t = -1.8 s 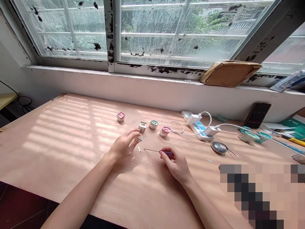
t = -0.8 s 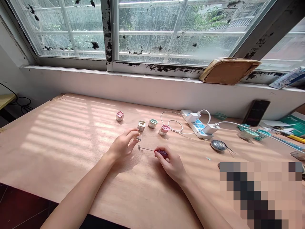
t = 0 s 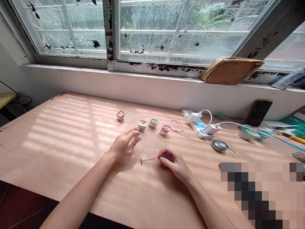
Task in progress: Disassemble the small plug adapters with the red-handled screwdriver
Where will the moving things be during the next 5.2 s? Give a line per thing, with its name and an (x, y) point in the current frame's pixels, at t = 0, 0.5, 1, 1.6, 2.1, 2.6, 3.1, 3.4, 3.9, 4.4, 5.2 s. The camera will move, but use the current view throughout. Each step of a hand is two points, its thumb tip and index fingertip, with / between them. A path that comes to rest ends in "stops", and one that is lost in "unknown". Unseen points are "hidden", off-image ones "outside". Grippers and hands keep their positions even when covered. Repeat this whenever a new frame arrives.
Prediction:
red and purple handled screwdriver: (159, 158) (160, 157) (164, 157) (163, 157) (165, 156) (168, 154) (163, 156) (162, 156) (166, 155) (175, 149) (169, 152)
small white sharpener-like adapter body: (138, 137) (140, 141) (142, 148) (145, 160) (145, 159) (145, 159) (144, 149) (144, 148) (143, 146) (147, 152) (145, 149)
small metal blade: (142, 162) (142, 162) (148, 165) (150, 164) (150, 164) (151, 160) (147, 165) (146, 164) (151, 162) (156, 150) (153, 157)
left hand: (137, 139)/(141, 136) (139, 143)/(143, 139) (141, 149)/(145, 144) (146, 163)/(148, 159) (147, 162)/(147, 158) (147, 162)/(147, 158) (146, 149)/(143, 145) (146, 149)/(143, 145) (144, 149)/(144, 143) (148, 155)/(147, 148) (146, 153)/(146, 146)
right hand: (159, 158)/(160, 158) (160, 156)/(162, 157) (164, 153)/(166, 156) (163, 153)/(166, 156) (165, 152)/(168, 155) (167, 151)/(170, 153) (164, 149)/(165, 154) (161, 150)/(163, 155) (167, 147)/(167, 153) (179, 142)/(178, 148) (170, 145)/(170, 151)

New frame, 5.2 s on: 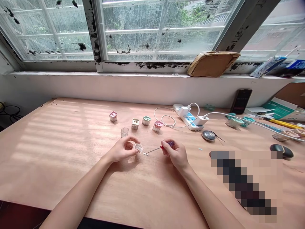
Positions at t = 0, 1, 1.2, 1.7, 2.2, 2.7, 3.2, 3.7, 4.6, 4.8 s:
red and purple handled screwdriver: (161, 147) (155, 151) (155, 151) (158, 149) (157, 150) (156, 151) (158, 148) (158, 149) (157, 151) (157, 151)
small white sharpener-like adapter body: (138, 148) (140, 154) (141, 154) (141, 154) (141, 154) (139, 150) (139, 148) (139, 148) (142, 154) (142, 154)
small metal blade: (145, 154) (142, 160) (143, 158) (144, 157) (144, 158) (142, 159) (143, 158) (144, 158) stops
left hand: (140, 151)/(139, 144) (142, 156)/(140, 149) (143, 157)/(141, 150) (142, 157)/(142, 150) (142, 157)/(141, 151) (142, 152)/(139, 146) (141, 150)/(138, 144) (141, 150)/(139, 144) (143, 158)/(142, 152) (143, 158)/(143, 151)
right hand: (161, 140)/(163, 146) (154, 144)/(157, 150) (154, 144)/(156, 150) (157, 142)/(159, 148) (155, 143)/(158, 149) (156, 142)/(158, 148) (158, 141)/(159, 147) (158, 141)/(160, 147) (155, 146)/(158, 151) (155, 144)/(157, 151)

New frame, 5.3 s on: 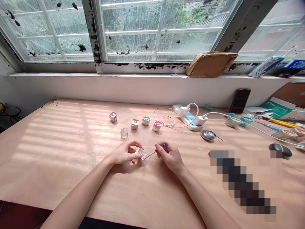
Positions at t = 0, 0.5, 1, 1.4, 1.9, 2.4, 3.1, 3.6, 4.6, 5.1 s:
red and purple handled screwdriver: (156, 151) (157, 151) (165, 147) (165, 148) stops
small metal blade: (143, 159) (144, 160) (148, 154) (146, 155) (146, 156) (145, 153) (145, 152) (145, 153) hidden hidden
right hand: (156, 143)/(157, 151) (157, 142)/(158, 149) (167, 138)/(167, 145) (166, 140)/(166, 147) (163, 142)/(163, 149) (166, 140)/(165, 146) stops

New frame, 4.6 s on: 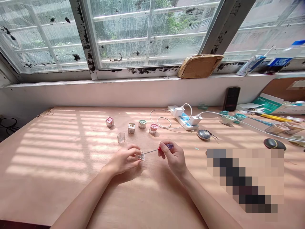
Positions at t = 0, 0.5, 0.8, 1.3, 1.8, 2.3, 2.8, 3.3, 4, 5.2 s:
red and purple handled screwdriver: (159, 149) (158, 150) (159, 150) (161, 148) (153, 148) (149, 150) (158, 147) (162, 150) (163, 146) (162, 144)
small white sharpener-like adapter body: (141, 156) (141, 157) (140, 156) (139, 154) (133, 147) (133, 148) (134, 148) (142, 159) (140, 157) (138, 155)
left hand: (138, 160)/(141, 158) (138, 160)/(142, 157) (138, 160)/(142, 154) (137, 158)/(139, 156) (133, 151)/(133, 148) (134, 151)/(133, 149) (134, 152)/(134, 150) (140, 162)/(142, 160) (138, 160)/(140, 158) (136, 159)/(139, 156)
right hand: (160, 143)/(160, 148) (160, 143)/(159, 149) (160, 144)/(160, 148) (164, 141)/(163, 147) (154, 144)/(154, 148) (149, 147)/(150, 150) (160, 141)/(159, 146) (167, 141)/(165, 148) (166, 138)/(164, 144) (164, 140)/(164, 142)

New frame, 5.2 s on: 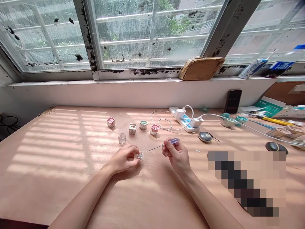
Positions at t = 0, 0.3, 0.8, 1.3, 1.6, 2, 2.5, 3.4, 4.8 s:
red and purple handled screwdriver: (163, 145) (164, 150) (161, 153) (160, 153) (160, 153) (160, 153) (160, 153) (163, 151) (161, 151)
small white sharpener-like adapter body: (140, 156) (143, 161) (147, 169) (148, 169) (148, 169) (148, 169) (147, 167) (145, 163) (142, 162)
left hand: (137, 159)/(140, 157) (141, 165)/(144, 162) (146, 173)/(149, 169) (146, 173)/(150, 170) (146, 173)/(150, 170) (146, 173)/(149, 169) (146, 172)/(150, 167) (143, 167)/(148, 164) (142, 164)/(145, 162)
right hand: (166, 141)/(165, 143) (165, 142)/(166, 147) (160, 143)/(163, 149) (158, 144)/(162, 150) (157, 144)/(161, 151) (157, 145)/(161, 151) (157, 145)/(161, 151) (163, 142)/(165, 149) (160, 142)/(164, 148)

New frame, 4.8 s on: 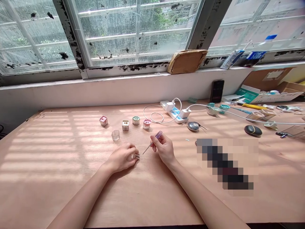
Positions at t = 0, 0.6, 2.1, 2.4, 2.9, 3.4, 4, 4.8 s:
small white sharpener-like adapter body: (136, 156) (136, 156) (133, 152) (133, 152) (133, 153) (133, 153) (133, 151) (132, 148)
left hand: (136, 158)/(139, 156) (135, 158)/(138, 155) (134, 155)/(134, 150) (134, 155)/(134, 151) (134, 155)/(135, 151) (134, 155)/(135, 151) (134, 154)/(135, 150) (133, 152)/(132, 146)
right hand: (151, 135)/(155, 141) (150, 136)/(152, 140) (146, 143)/(151, 147) (146, 141)/(151, 142) (147, 144)/(151, 147) (146, 145)/(151, 146) (146, 142)/(151, 146) (152, 136)/(157, 141)

